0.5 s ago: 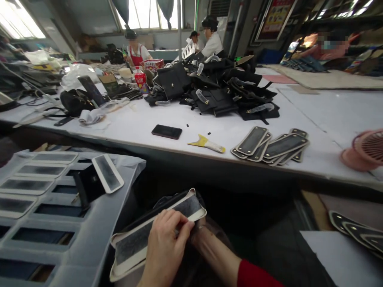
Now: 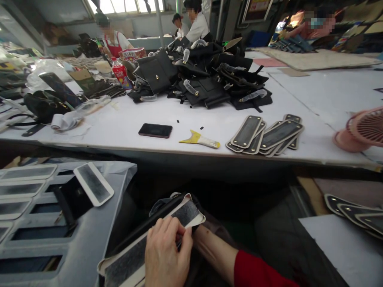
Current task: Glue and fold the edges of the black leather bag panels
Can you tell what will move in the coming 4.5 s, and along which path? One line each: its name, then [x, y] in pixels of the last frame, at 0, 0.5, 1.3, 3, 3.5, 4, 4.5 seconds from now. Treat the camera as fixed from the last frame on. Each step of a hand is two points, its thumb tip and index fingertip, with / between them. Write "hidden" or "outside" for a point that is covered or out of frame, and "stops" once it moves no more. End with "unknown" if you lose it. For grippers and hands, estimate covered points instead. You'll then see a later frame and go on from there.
black leather bag with white-edged base: [150, 243] [149, 239] [157, 232] [181, 224] [160, 240] [155, 241] [168, 234]
yellow forked scraper tool: [200, 140] [200, 140] [200, 140] [200, 140] [200, 140] [195, 140] [205, 201]
left hand: [184, 227]/[183, 242] [185, 226]/[184, 240] [168, 247]/[169, 258] unknown

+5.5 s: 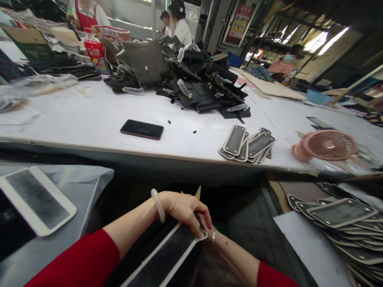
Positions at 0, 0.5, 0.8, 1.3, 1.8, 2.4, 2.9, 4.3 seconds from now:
black leather bag with white-edged base: [165, 259] [168, 255] [169, 253] [172, 254] [173, 253] [156, 260] [147, 268] [159, 259]
yellow forked scraper tool: [198, 199] [226, 254] [217, 252] [210, 251] [206, 248] [193, 246] [219, 258] hidden
left hand: [204, 252]/[210, 233] [208, 249]/[212, 226] [206, 241]/[212, 219] [200, 236]/[211, 214] [197, 231]/[211, 208] [186, 223]/[202, 196] [191, 218]/[190, 206] [189, 213]/[192, 208]
right hand: [194, 210]/[198, 223] [226, 247]/[227, 253] [215, 241]/[216, 250] [209, 240]/[209, 252] [200, 238]/[202, 250] [191, 228]/[185, 261] [218, 254]/[209, 282] unknown

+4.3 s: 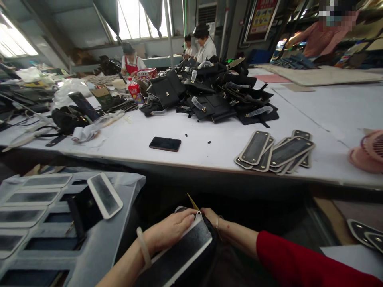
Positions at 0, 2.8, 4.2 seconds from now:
black leather bag with white-edged base: [177, 255] [171, 270] [173, 261]
yellow forked scraper tool: hidden [216, 220] [200, 202]
left hand: [196, 216]/[203, 214] [193, 221]/[199, 218] [194, 218]/[198, 223]

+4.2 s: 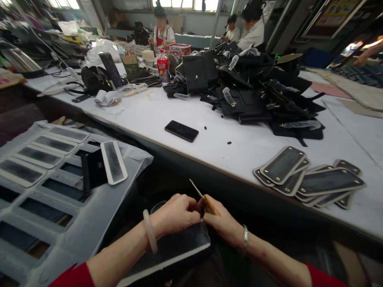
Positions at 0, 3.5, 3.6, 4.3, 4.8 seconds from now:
black leather bag with white-edged base: [166, 251] [141, 252] [126, 259] [139, 254] [136, 264]
yellow forked scraper tool: [206, 203] [106, 240] [107, 240] [120, 235] [128, 243]
left hand: [197, 217]/[200, 223] [70, 263]/[97, 245] [65, 270]/[93, 246] [105, 262]/[118, 262] [94, 263]/[111, 245]
right hand: [203, 217]/[201, 211] [79, 266]/[102, 239] [79, 266]/[102, 239] [88, 262]/[111, 237] [102, 254]/[125, 238]

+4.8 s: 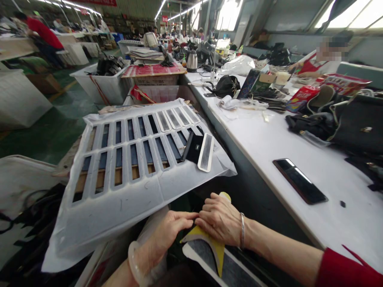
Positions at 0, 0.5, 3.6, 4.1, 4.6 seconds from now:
black leather bag with white-edged base: [226, 269] [226, 267] hidden [244, 278] [245, 277]
yellow forked scraper tool: [212, 235] [221, 222] [188, 262] [191, 270] [199, 268]
right hand: [196, 221]/[207, 226] [214, 200]/[221, 220] [188, 245]/[163, 249] [186, 246]/[161, 252] [190, 248]/[163, 261]

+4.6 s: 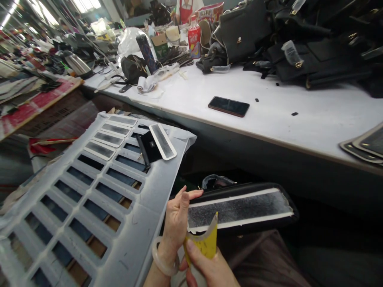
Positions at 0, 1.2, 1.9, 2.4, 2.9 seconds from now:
black leather bag with white-edged base: [236, 209] [250, 215] [244, 212] stops
yellow forked scraper tool: [202, 249] hidden hidden [317, 133] [317, 133]
left hand: [186, 191]/[202, 194] [181, 192]/[185, 175] [196, 234]/[180, 205] [191, 231]/[180, 206] [182, 226]/[183, 203]

